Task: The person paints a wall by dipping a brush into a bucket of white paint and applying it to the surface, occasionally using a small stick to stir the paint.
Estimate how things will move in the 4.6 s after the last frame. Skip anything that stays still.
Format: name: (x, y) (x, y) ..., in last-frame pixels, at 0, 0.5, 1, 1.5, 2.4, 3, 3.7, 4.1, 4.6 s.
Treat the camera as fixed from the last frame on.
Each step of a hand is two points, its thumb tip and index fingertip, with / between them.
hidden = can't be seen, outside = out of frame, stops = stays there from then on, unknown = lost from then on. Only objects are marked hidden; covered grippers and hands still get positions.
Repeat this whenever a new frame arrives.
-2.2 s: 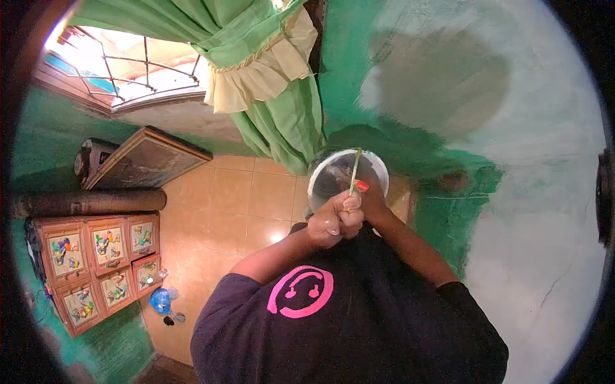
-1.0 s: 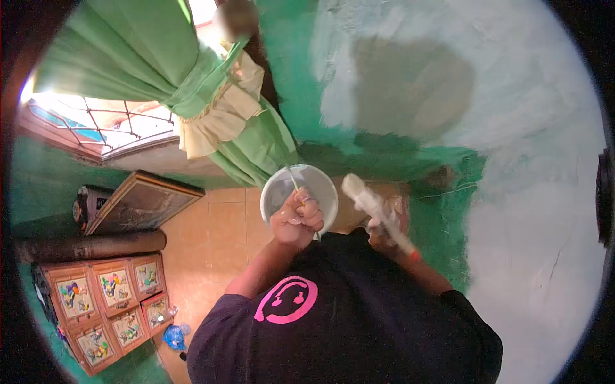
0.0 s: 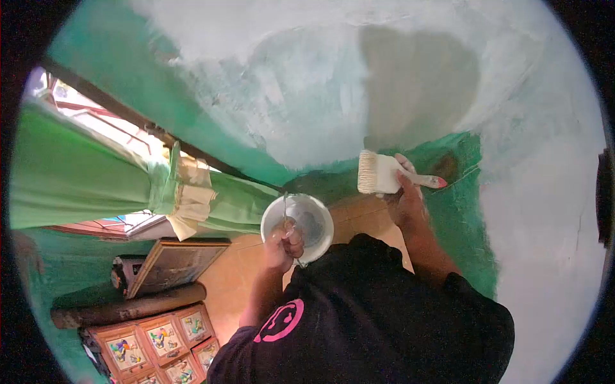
white paint bucket with wire handle: (297, 228) (318, 210) (300, 207) (282, 219) (295, 221) (300, 226) (304, 227) (305, 226) (298, 224)
wide paintbrush with red-tipped handle: (392, 175) (413, 130) (412, 150) (393, 138) (424, 119) (402, 120) (399, 147) (395, 146) (388, 152)
left hand: (289, 231)/(291, 228) (301, 216)/(299, 216) (287, 214)/(288, 212) (269, 224)/(269, 224) (280, 221)/(280, 221) (282, 225)/(283, 225) stops
right hand: (399, 173)/(394, 158) (429, 124)/(413, 110) (438, 150)/(412, 136) (414, 145)/(397, 128) (441, 127)/(415, 107) (427, 128)/(404, 110) (412, 138)/(394, 135) (403, 141)/(395, 131) (391, 155)/(392, 145)

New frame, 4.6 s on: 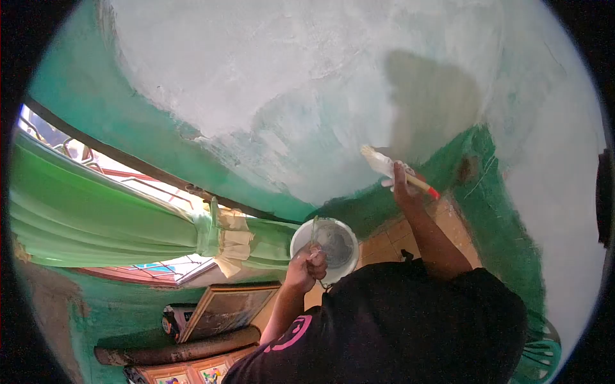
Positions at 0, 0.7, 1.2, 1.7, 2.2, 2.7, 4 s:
white paint bucket with wire handle: (324, 250) (330, 244) (330, 243) (338, 236) (314, 253) (293, 266) (290, 265)
wide paintbrush with red-tipped handle: (392, 170) (392, 155) (395, 158) (392, 194) (340, 243) (311, 251) (324, 250)
left hand: (313, 252)/(314, 253) (319, 245)/(316, 249) (317, 246)/(319, 248) (325, 252)/(324, 246) (321, 283)/(320, 263) (302, 300)/(302, 277) (296, 307)/(297, 283)
right hand: (395, 172)/(395, 163) (391, 153)/(386, 147) (395, 155)/(392, 147) (399, 187)/(394, 179) (337, 255)/(341, 240) (312, 262)/(307, 244) (319, 257)/(314, 244)

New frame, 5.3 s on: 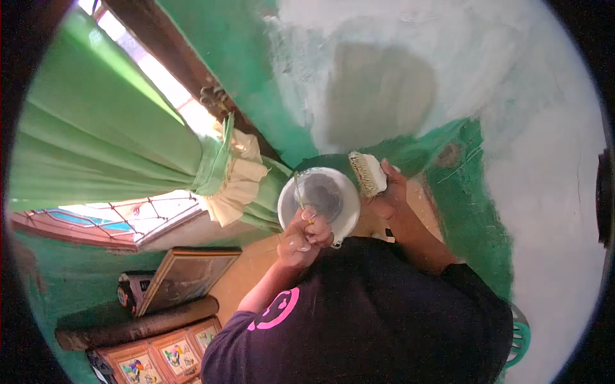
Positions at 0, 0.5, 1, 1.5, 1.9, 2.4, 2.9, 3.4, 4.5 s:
white paint bucket with wire handle: (319, 204) (331, 202) (336, 203) (329, 207) (328, 214) (326, 220) (330, 224) (325, 224) (333, 220)
wide paintbrush with red-tipped handle: (372, 174) (420, 124) (444, 86) (431, 82) (416, 78) (409, 100) (409, 84) (418, 103) (436, 78)
left hand: (306, 249)/(309, 219) (315, 243)/(325, 206) (319, 239)/(327, 206) (313, 246)/(318, 214) (313, 249)/(316, 218) (315, 255)/(318, 225) (318, 254)/(320, 225) (314, 257)/(316, 228) (320, 252)/(321, 225)
right hand: (388, 159)/(367, 157) (437, 118)/(415, 108) (440, 84)/(443, 70) (426, 78)/(429, 65) (410, 81)/(412, 67) (394, 94)/(395, 79) (392, 84)/(393, 73) (397, 96)/(397, 88) (414, 68)/(419, 58)

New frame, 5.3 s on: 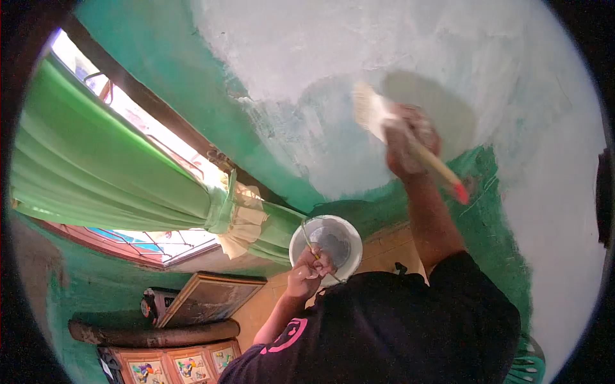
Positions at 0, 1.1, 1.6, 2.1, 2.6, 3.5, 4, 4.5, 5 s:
white paint bucket with wire handle: (326, 250) (328, 229) (322, 230) (332, 237) (332, 244) (328, 252) (325, 255) (317, 256) (314, 252)
wide paintbrush with red-tipped handle: (396, 130) (380, 125) (390, 137) (383, 128) (355, 141) (375, 137) (374, 160) (380, 207) (329, 248)
left hand: (314, 276)/(316, 253) (311, 262)/(318, 243) (309, 263)/(316, 247) (315, 268)/(320, 252) (315, 272)/(319, 256) (311, 274)/(317, 260) (310, 282)/(318, 263) (311, 298)/(317, 271) (319, 304)/(322, 278)
right hand: (382, 123)/(387, 114) (379, 120)/(384, 110) (378, 126)/(382, 118) (372, 118)/(380, 110) (349, 136)/(343, 131) (357, 133)/(359, 123) (354, 158)/(357, 142) (380, 194)/(379, 186) (324, 256)/(320, 242)

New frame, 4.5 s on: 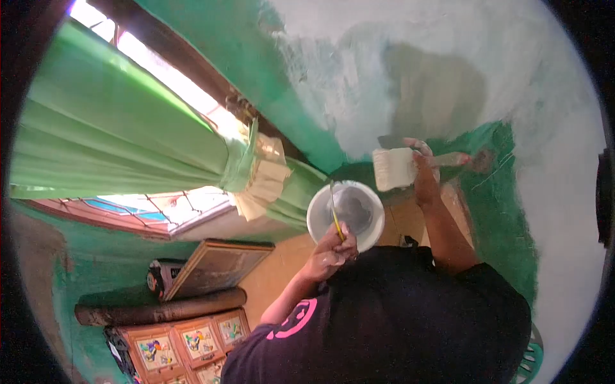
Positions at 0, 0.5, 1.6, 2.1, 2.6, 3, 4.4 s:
white paint bucket with wire handle: (346, 216) (344, 212) (340, 211) (339, 212) (331, 213) (339, 211) (347, 222)
wide paintbrush with red-tipped handle: (411, 166) (356, 209) (343, 215) (353, 201) (390, 188) (406, 162) (431, 85)
left hand: (340, 262)/(346, 233) (348, 269)/(352, 240) (346, 275)/(350, 250) (341, 256)/(341, 234) (329, 241)/(327, 223) (329, 239)/(326, 222) (334, 240)/(333, 229)
right hand: (412, 152)/(410, 145) (351, 217)/(346, 202) (339, 216)/(339, 208) (343, 210)/(340, 203) (398, 170)/(384, 174) (417, 150)/(405, 146) (417, 81)/(423, 66)

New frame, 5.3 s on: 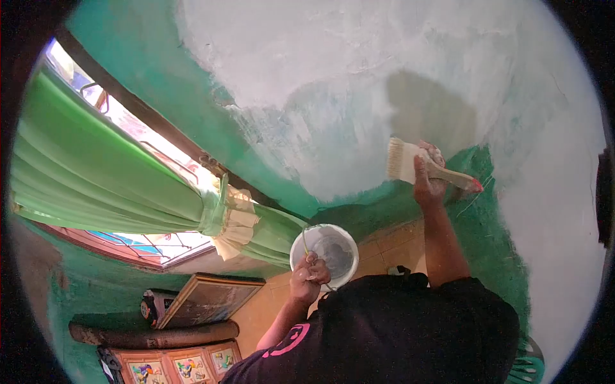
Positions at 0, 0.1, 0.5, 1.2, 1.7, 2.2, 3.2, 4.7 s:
white paint bucket with wire handle: (324, 256) (328, 255) (352, 243) (361, 234) (369, 228) (361, 229) (306, 250) (275, 272)
wide paintbrush with red-tipped handle: (423, 165) (431, 165) (407, 142) (421, 142) (399, 147) (408, 152) (415, 143) (434, 163)
left hand: (311, 274)/(310, 261) (315, 273)/(313, 260) (342, 264)/(336, 251) (357, 254)/(348, 243) (364, 249)/(355, 239) (357, 251)/(349, 241) (302, 268)/(303, 258) (270, 278)/(275, 273)
right hand: (416, 159)/(420, 145) (425, 157)/(428, 144) (398, 141)/(404, 124) (407, 140)/(410, 125) (395, 148)/(394, 138) (394, 147)/(393, 136) (397, 131)/(402, 118) (429, 152)/(430, 148)

